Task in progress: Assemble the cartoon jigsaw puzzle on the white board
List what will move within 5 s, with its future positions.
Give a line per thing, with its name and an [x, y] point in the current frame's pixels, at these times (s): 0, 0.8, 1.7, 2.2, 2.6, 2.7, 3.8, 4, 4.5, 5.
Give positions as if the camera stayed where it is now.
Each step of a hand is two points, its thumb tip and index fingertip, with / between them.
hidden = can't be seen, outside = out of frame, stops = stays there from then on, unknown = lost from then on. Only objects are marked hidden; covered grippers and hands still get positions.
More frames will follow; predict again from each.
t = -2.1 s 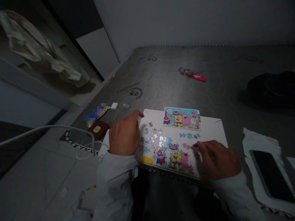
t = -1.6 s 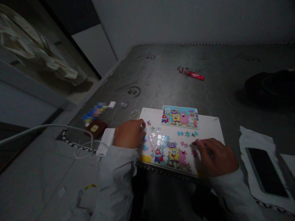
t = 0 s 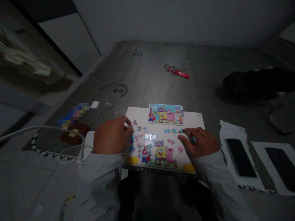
light blue puzzle piece: [181, 131] [180, 130] [158, 136] [161, 134] hidden hidden hidden hidden hidden hidden
left hand: [131, 129]/[130, 127] [136, 128]/[134, 126] [153, 138]/[147, 137] [152, 138]/[147, 137] [150, 135]/[145, 136] [147, 131]/[142, 133] [116, 130]/[119, 124] [118, 130]/[121, 127] [116, 131]/[121, 129] [118, 133]/[122, 132]
right hand: [180, 137]/[184, 131] [179, 132]/[183, 130] [161, 135]/[158, 135] [164, 134]/[163, 132] [217, 122]/[217, 122] [224, 125]/[222, 124] [208, 136]/[207, 130] [206, 136]/[208, 131] [204, 137]/[209, 132] [203, 135]/[208, 132]

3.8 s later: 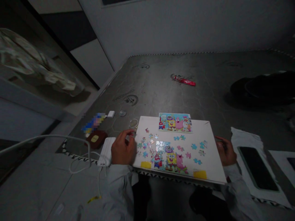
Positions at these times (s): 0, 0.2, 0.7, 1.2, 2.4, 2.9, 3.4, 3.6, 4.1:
left hand: [131, 137]/[133, 132] [133, 137]/[135, 134] [131, 138]/[135, 136] [133, 140]/[136, 138] [143, 141]/[143, 136] [144, 141]/[143, 137] [144, 140]/[144, 137] [143, 138]/[143, 136] [143, 136]/[146, 130]
right hand: [218, 143]/[217, 137] [216, 144]/[217, 138] [213, 145]/[219, 140] [212, 143]/[218, 140] [212, 143]/[219, 144] stops

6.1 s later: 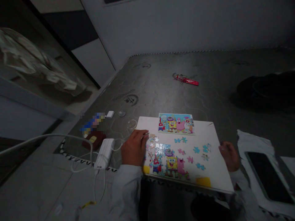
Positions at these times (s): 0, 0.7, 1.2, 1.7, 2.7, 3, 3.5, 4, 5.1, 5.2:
left hand: [146, 136]/[147, 133] [150, 137]/[150, 135] [147, 135]/[146, 132] [150, 141]/[150, 139] [138, 154]/[153, 155] [143, 142]/[148, 140] [148, 140]/[146, 139] [144, 138]/[141, 138] [162, 160]/[164, 153] [157, 157]/[158, 151]

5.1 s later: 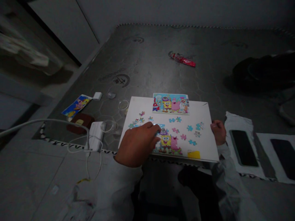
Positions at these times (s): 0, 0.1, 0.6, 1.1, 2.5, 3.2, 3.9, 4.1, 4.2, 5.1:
pink puzzle piece: [176, 130] [176, 130] [176, 130] [176, 130] [175, 128] [175, 128] [174, 127] [173, 126] [173, 126] [177, 123]
left hand: [156, 138]/[158, 132] [151, 136]/[152, 131] [130, 127]/[133, 124] [140, 129]/[138, 125] [175, 127]/[177, 128] [176, 130]/[176, 131] [174, 131]/[175, 130] [174, 131]/[174, 130] [173, 132]/[174, 130] [131, 122]/[130, 121]

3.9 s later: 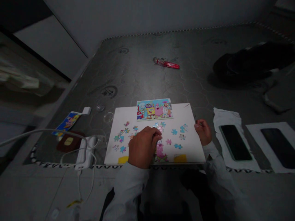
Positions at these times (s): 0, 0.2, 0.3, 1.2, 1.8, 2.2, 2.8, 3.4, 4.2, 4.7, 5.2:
left hand: [159, 137]/[160, 136] [158, 137]/[158, 136] [158, 138]/[158, 136] [115, 134]/[114, 133] [122, 146]/[122, 142] [129, 147]/[128, 145] [129, 147]/[129, 142] [121, 141]/[121, 139] [116, 141]/[114, 139] [120, 135]/[117, 134] [120, 134]/[121, 131]

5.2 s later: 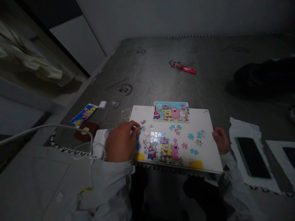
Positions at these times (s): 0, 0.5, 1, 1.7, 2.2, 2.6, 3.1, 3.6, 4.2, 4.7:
white multicolored puzzle piece: [139, 129] [151, 129] [152, 132] [165, 137] [173, 143] [180, 145] [181, 148] [180, 149] [185, 147] [185, 143]
left hand: [137, 130]/[139, 128] [149, 132]/[150, 130] [150, 135]/[152, 134] [164, 137]/[165, 137] [171, 142]/[172, 142] [177, 143]/[178, 142] [177, 153]/[174, 147] stops
right hand: [211, 132]/[215, 133] [211, 131]/[214, 133] [211, 131]/[215, 133] [223, 129]/[225, 130] [184, 145]/[186, 139] [185, 145]/[184, 143] [184, 146]/[186, 148] [182, 146]/[185, 148] [186, 145]/[190, 148] [186, 140]/[189, 144]

